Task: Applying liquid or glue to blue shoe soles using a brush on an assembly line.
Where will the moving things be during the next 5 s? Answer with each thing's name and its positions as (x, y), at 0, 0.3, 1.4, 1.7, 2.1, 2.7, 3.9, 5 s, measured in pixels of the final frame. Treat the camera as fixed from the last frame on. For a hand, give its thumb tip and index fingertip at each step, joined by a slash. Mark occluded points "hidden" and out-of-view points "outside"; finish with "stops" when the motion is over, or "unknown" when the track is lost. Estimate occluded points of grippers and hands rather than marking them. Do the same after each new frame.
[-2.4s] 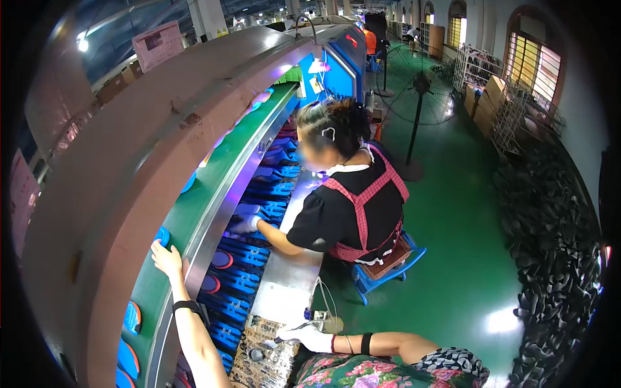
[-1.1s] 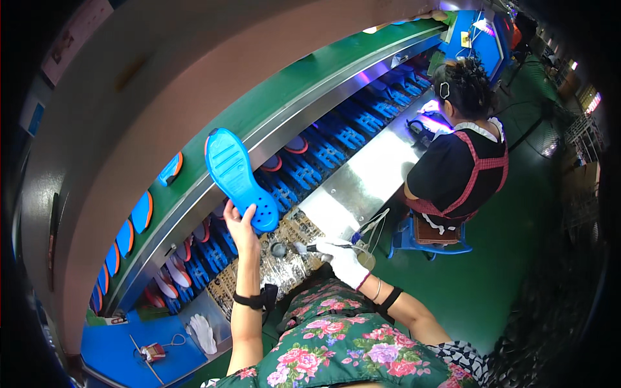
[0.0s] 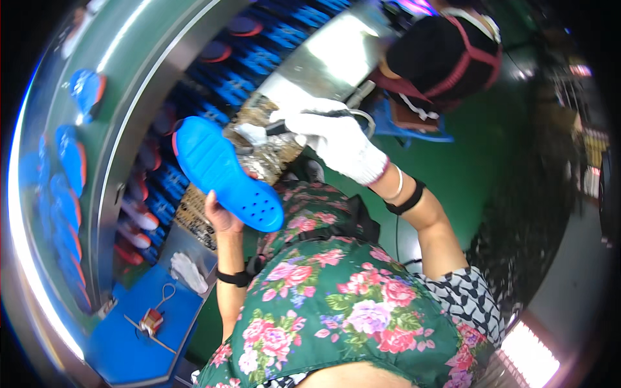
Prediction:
glue brush with black handle: (272, 129) (293, 103) (197, 107) (197, 129) (203, 127) (213, 166) (239, 192) (259, 209)
blue shoe sole with orange edge: (225, 175) (244, 159) (230, 153) (230, 158) (231, 158) (222, 155) (188, 131) (245, 122)
left hand: (208, 193)/(237, 165) (218, 170)/(254, 146) (189, 170)/(221, 130) (191, 176)/(234, 138) (187, 175)/(225, 133) (177, 179)/(218, 141) (148, 163)/(207, 118) (189, 105)/(256, 101)
right hand: (295, 124)/(281, 121) (319, 106)/(307, 96) (236, 156)/(218, 149) (238, 172)/(217, 165) (248, 167)/(222, 153) (249, 185)/(231, 185) (268, 202)/(254, 197) (289, 220)/(278, 219)

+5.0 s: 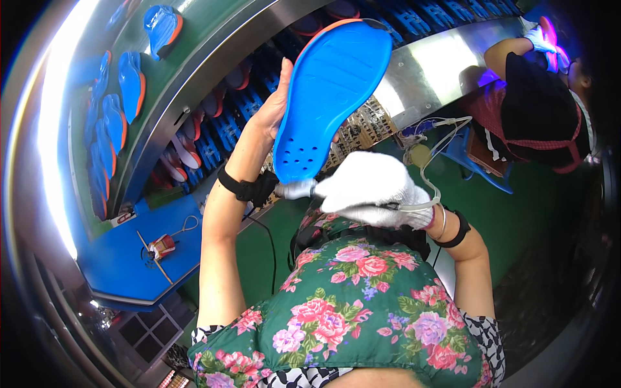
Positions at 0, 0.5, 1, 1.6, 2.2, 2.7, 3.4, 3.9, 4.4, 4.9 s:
glue brush with black handle: (312, 189) (343, 149) (344, 67) (343, 66) (340, 75) (336, 84) (329, 134) (339, 129) (330, 150) (320, 170)
blue shoe sole with orange edge: (325, 97) (305, 66) (240, 39) (329, 99) (326, 108) (307, 70) (303, 61) (305, 53) (335, 62) (343, 73)
left hand: (272, 61)/(343, 81) (264, 32)/(331, 46) (198, 60)/(250, 18) (284, 107)/(344, 85) (300, 116)/(343, 101) (281, 84)/(344, 67) (263, 70)/(333, 43) (261, 65)/(344, 48) (287, 61)/(353, 61) (292, 63)/(356, 74)
right hand: (338, 211)/(328, 207) (358, 162)/(353, 153) (374, 70)/(367, 56) (367, 87)/(367, 73) (372, 127)/(358, 93) (351, 123)/(343, 108) (351, 167)/(341, 156) (358, 153)/(356, 139) (352, 183)/(340, 176) (346, 193)/(340, 186)

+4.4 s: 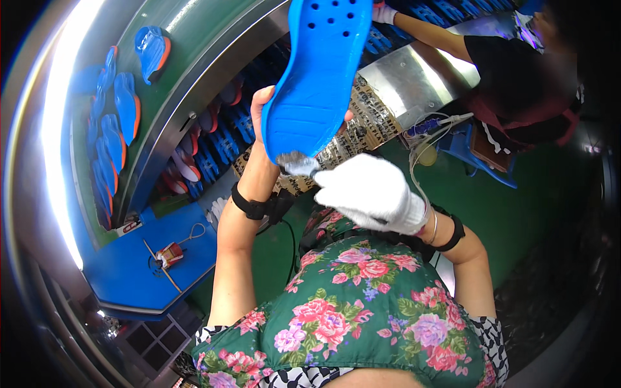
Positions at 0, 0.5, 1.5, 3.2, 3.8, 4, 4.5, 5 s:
glue brush with black handle: (312, 170) (303, 190) (335, 133) (362, 125) (358, 103) (351, 92) (295, 65) (285, 74)
blue shoe sole with orange edge: (315, 78) (325, 88) (334, 77) (175, 17) stops
blue shoe sole with orange edge: hidden hidden hidden outside (229, 12) (263, 57) (305, 101) (311, 109)
left hand: (264, 84)/(336, 72) (272, 83)/(338, 88) (295, 70)/(354, 78) outside (235, 53)/(204, 45) (268, 71)/(270, 57) (236, 106)/(304, 74) (259, 113)/(313, 89)
right hand: (336, 200)/(322, 196) (329, 211)/(321, 206) (353, 144)/(352, 133) (371, 132)/(371, 124) (376, 115)/(372, 102) (374, 108)/(375, 102) (325, 93)/(321, 78) (309, 112)/(295, 95)

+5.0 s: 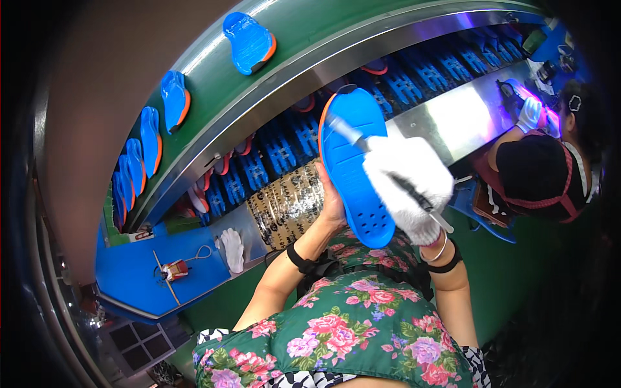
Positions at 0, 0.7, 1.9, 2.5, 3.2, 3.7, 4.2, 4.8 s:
glue brush with black handle: (361, 143) (357, 160) (350, 212) (351, 219) (378, 197) (393, 178) (407, 156) (413, 162)
blue shoe sole with orange edge: (355, 167) (334, 164) (321, 130) (359, 138) (362, 135) (352, 119) (370, 140) (377, 149)
left hand: (312, 162)/(357, 148) (290, 162)/(346, 149) (273, 130)/(350, 129) (310, 109)/(382, 128) (326, 103)/(384, 122) (312, 110)/(374, 107) (369, 129)/(390, 127) (332, 147)/(374, 143)
right hand: (373, 178)/(369, 164) (368, 194)/(364, 180) (367, 228)/(363, 219) (370, 245)/(358, 237) (392, 208)/(393, 203) (410, 185)/(408, 174) (415, 170)/(417, 159) (419, 184)/(423, 173)

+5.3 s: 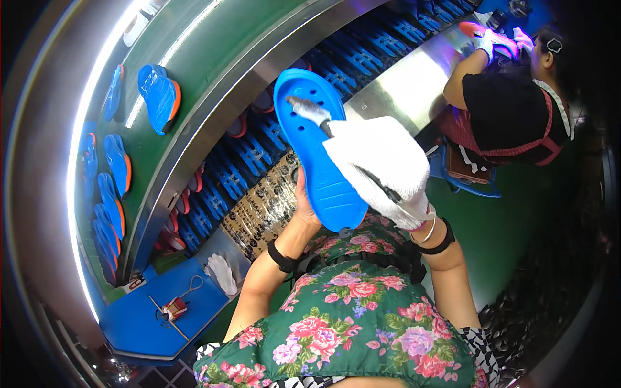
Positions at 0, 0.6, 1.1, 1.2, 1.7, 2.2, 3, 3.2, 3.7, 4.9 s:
glue brush with black handle: (324, 123) (319, 139) (316, 164) (323, 148) (312, 196) (315, 203) (313, 205) (316, 191) (332, 170) (345, 173)
blue shoe sole with orange edge: (318, 153) (312, 150) (288, 124) (283, 122) (277, 121) (282, 112) (324, 118) (316, 113) (313, 119) (168, 80)
left hand: (291, 165)/(330, 148) (291, 168)/(329, 151) (267, 143)/(330, 119) (264, 141)/(328, 114) (248, 137)/(316, 108) (242, 129)/(317, 105) (282, 112)/(324, 113) (277, 113)/(319, 111) (282, 123)/(323, 115) (167, 104)/(205, 67)
right hand: (351, 169)/(340, 152) (346, 181)/(333, 164) (339, 191)/(333, 180) (339, 189)/(331, 176) (333, 211)/(328, 204) (332, 222)/(326, 215) (336, 223)/(327, 222) (335, 212)/(332, 206) (353, 176)/(351, 169) (356, 176)/(354, 169)

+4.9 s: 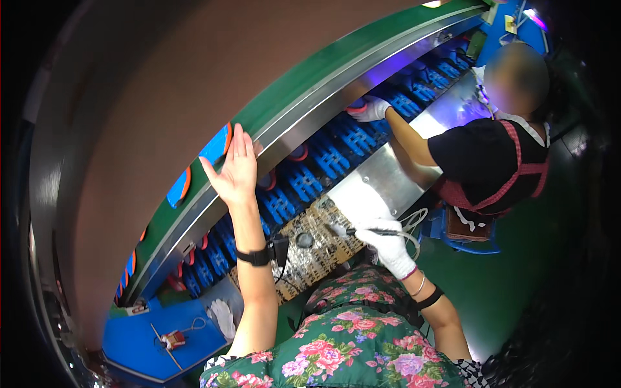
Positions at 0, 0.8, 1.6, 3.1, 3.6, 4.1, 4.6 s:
glue brush with black handle: (351, 232) (358, 218) (388, 207) (323, 224) (304, 275) (319, 250) (318, 287)
blue shoe sole with orange edge: hidden hidden (283, 167) (321, 253) (301, 235) (298, 234) (281, 220)
left hand: (202, 154)/(237, 129) (307, 58)/(292, 48) (295, 173)/(284, 164) (277, 251)/(314, 223) (260, 242)/(294, 218) (245, 233)/(300, 214) (237, 226)/(305, 204)
right hand: (360, 235)/(359, 229) (366, 221)/(363, 216) (399, 211)/(394, 202) (345, 269)/(339, 259) (330, 291)/(319, 282) (341, 280)/(333, 272) (343, 295)/(337, 292)

